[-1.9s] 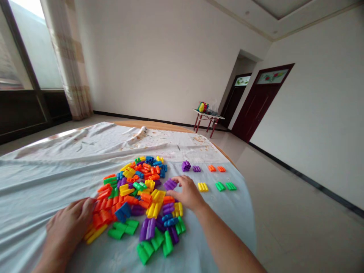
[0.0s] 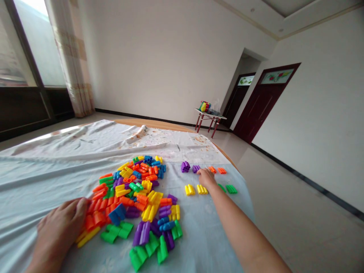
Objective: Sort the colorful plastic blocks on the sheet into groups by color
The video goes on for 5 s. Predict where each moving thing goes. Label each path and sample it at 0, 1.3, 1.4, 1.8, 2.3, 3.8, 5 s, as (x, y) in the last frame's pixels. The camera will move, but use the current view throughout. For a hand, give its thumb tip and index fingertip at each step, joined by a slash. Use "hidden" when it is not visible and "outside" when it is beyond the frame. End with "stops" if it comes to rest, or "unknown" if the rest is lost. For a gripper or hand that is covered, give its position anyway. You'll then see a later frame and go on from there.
yellow ridged block: (155, 198) (155, 198) (155, 198) (148, 200) (171, 207) (172, 212) (177, 212)
right hand: (202, 176)/(197, 175) (154, 222)/(151, 218) (158, 209)/(155, 204) (150, 206)/(148, 197) (174, 201)/(172, 197) (181, 194)/(177, 190) (180, 221)/(180, 211)

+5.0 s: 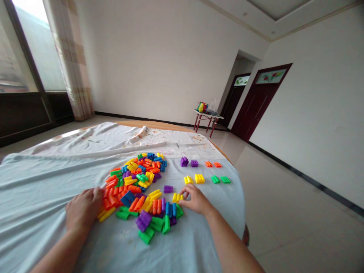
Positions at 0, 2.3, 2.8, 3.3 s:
yellow ridged block: (177, 198) (200, 177) stops

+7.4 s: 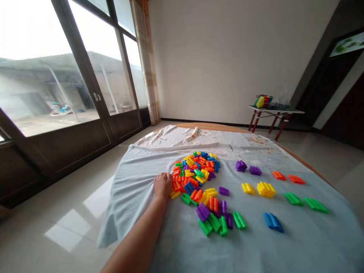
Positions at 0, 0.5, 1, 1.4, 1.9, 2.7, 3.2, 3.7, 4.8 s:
purple ridged block: (203, 212) (203, 212) (203, 212) (203, 212) (196, 209) (224, 199) (223, 197) (239, 180) (242, 158)

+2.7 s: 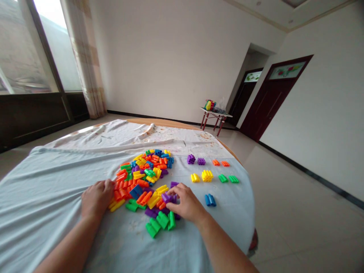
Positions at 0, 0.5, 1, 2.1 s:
purple ridged block: (169, 198) (169, 196) (184, 176) (191, 154)
right hand: (168, 206)/(167, 196) (170, 204)/(163, 196) (184, 185)/(181, 172) (196, 157)/(190, 152)

